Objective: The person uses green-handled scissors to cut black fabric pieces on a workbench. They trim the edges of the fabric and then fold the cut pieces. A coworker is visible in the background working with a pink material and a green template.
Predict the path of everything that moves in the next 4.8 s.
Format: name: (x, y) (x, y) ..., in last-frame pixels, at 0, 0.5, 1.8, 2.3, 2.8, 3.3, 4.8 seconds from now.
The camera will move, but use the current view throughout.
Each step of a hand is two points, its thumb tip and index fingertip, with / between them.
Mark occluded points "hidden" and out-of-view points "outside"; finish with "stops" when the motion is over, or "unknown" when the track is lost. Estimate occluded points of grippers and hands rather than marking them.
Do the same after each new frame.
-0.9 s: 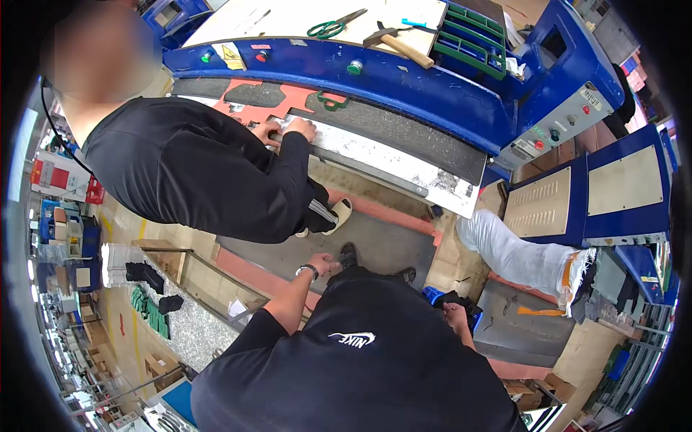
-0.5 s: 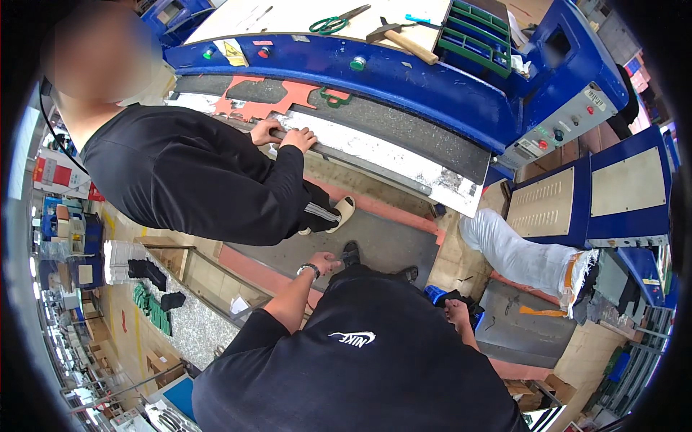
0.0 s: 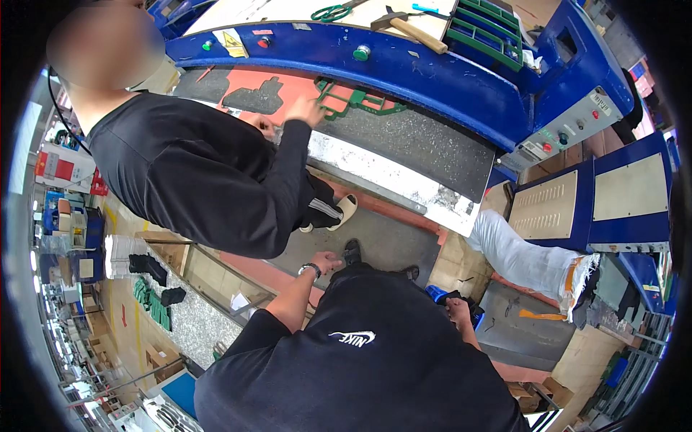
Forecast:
small black fabric scrap: (450, 297) (454, 291) (458, 294) (474, 283) (475, 281) (473, 279) hidden
left hand: (342, 263)/(334, 258) (347, 260)/(339, 255) (353, 266)/(345, 260) (356, 271)/(346, 266) (354, 272)/(345, 268) (351, 263)/(343, 260) (337, 258)/(334, 257)
right hand: (446, 299)/(446, 306) (451, 292)/(450, 298) (454, 294)/(453, 300) (463, 286)/(461, 290) (462, 281)/(460, 286) (459, 280)/(458, 285) (398, 139)/(371, 109)

